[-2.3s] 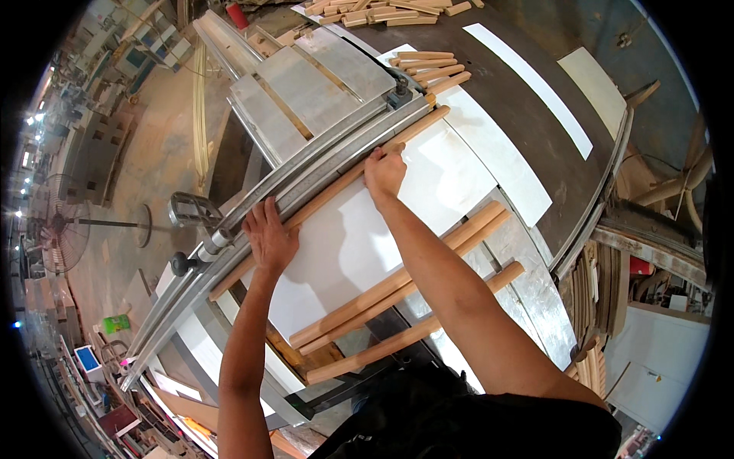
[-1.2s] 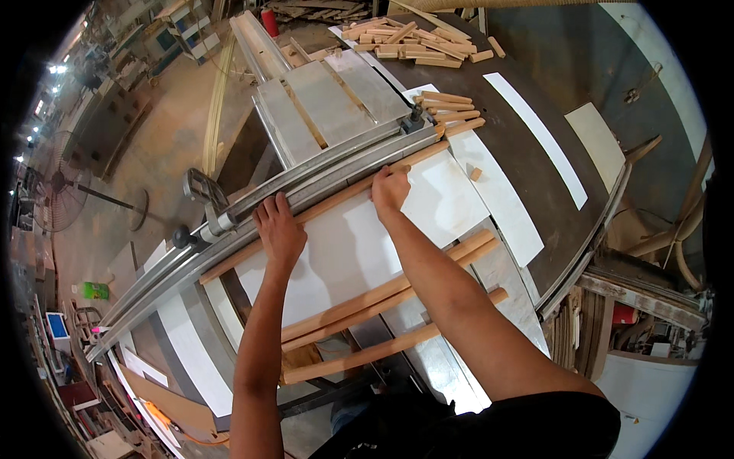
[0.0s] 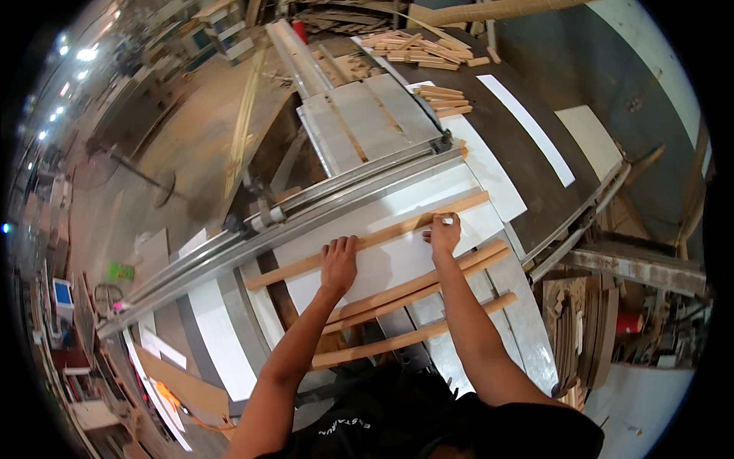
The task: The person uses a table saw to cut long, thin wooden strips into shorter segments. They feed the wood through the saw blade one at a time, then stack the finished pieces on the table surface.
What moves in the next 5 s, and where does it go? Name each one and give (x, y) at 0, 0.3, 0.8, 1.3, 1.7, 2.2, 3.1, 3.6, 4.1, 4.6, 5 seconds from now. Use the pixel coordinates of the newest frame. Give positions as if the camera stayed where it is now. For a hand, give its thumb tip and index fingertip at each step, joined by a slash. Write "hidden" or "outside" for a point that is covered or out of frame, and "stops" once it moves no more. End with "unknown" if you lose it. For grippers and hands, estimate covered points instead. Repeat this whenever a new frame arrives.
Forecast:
long wooden strip: (373, 240) (383, 266) (410, 257) (545, 95) (444, 205) (411, 207) (412, 212) (402, 199) (387, 206) (395, 201) (394, 201)
metal flip stop: (257, 195) (257, 195) (257, 195) (257, 192) (255, 192) (276, 246) stops
left hand: (354, 255)/(357, 240) (391, 267)/(388, 254) (408, 266)/(403, 253) (269, 165)/(250, 162) (262, 171)/(238, 166) (313, 274)/(283, 267) (360, 238)/(351, 222) (361, 222)/(346, 192) (349, 223)/(342, 194) (389, 213)/(366, 184) (385, 213)/(361, 184)
right hand: (436, 215)/(449, 213) (435, 224)/(440, 229) (453, 216)/(447, 215) (524, 109)/(522, 96) (437, 221)/(438, 200) (408, 216)/(405, 201) (441, 198)/(456, 191) (445, 183)/(449, 180) (432, 185)/(432, 186) (424, 188)/(426, 192) (437, 181)/(445, 183)

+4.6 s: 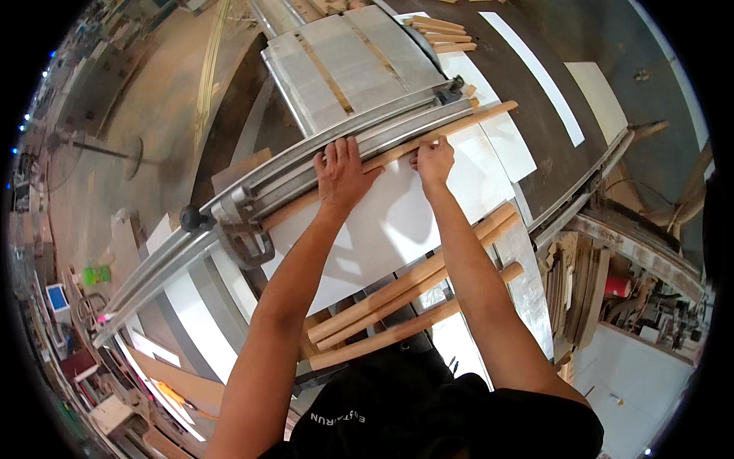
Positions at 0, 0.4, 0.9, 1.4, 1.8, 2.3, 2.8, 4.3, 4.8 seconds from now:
long wooden strip: (388, 157) (386, 156) (388, 153) (387, 151) (387, 151) (379, 154) (370, 158) (379, 162) (437, 228)
pair of wooden strips: (413, 282) (413, 282) (413, 282) (413, 282) (413, 282) (413, 282) (413, 282) (413, 282) (425, 264)
sliding saw table with fence: (407, 212) (406, 211) (407, 208) (406, 206) (407, 206) (407, 206) (405, 207) (427, 204) (427, 204)
left hand: (381, 172)/(351, 138) (376, 173)/(345, 140) (372, 170)/(343, 139) (370, 170)/(341, 139) (370, 169)/(341, 139) (369, 169)/(340, 139) (371, 168)/(343, 140) (376, 202)/(364, 167) (410, 271)/(408, 230)
right hand: (423, 140)/(425, 144) (438, 131)/(447, 132) (431, 128)/(441, 131) (430, 128)/(440, 130) (431, 128)/(441, 129) (430, 125)/(441, 127) (431, 125)/(442, 126) (466, 211)/(475, 196) (470, 328)/(475, 318)

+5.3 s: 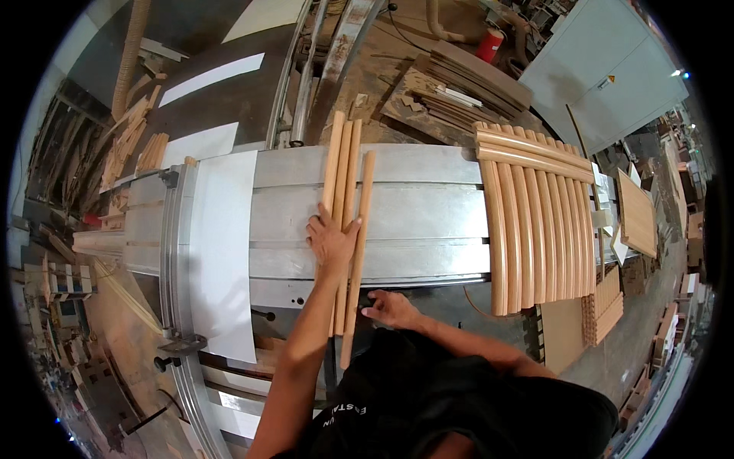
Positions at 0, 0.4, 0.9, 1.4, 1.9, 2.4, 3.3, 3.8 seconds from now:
long wooden strip: (329, 189) (350, 196) (346, 211) (347, 207) (350, 216) (347, 217) (336, 220) (339, 218)
pair of wooden strips: (343, 224) (356, 235) (362, 232) (368, 228) (372, 236) (369, 238) (363, 242) (363, 241)
long wooden strip: (358, 258) (380, 259) (398, 227) (387, 219) (389, 230) stops
left hand: (358, 222)/(318, 207) (361, 254)/(339, 229) (384, 296)/(363, 282) (390, 290)/(389, 285) (390, 302)/(390, 293) (393, 301)/(389, 294) (382, 300)/(378, 295) (388, 300)/(378, 292)
right hand: (363, 312)/(371, 299) (371, 307)/(379, 294) (406, 256)/(398, 250) (399, 251)/(401, 250) (407, 286)/(409, 283) (399, 283)/(393, 286) (389, 295)/(390, 288) (390, 293)/(392, 286)

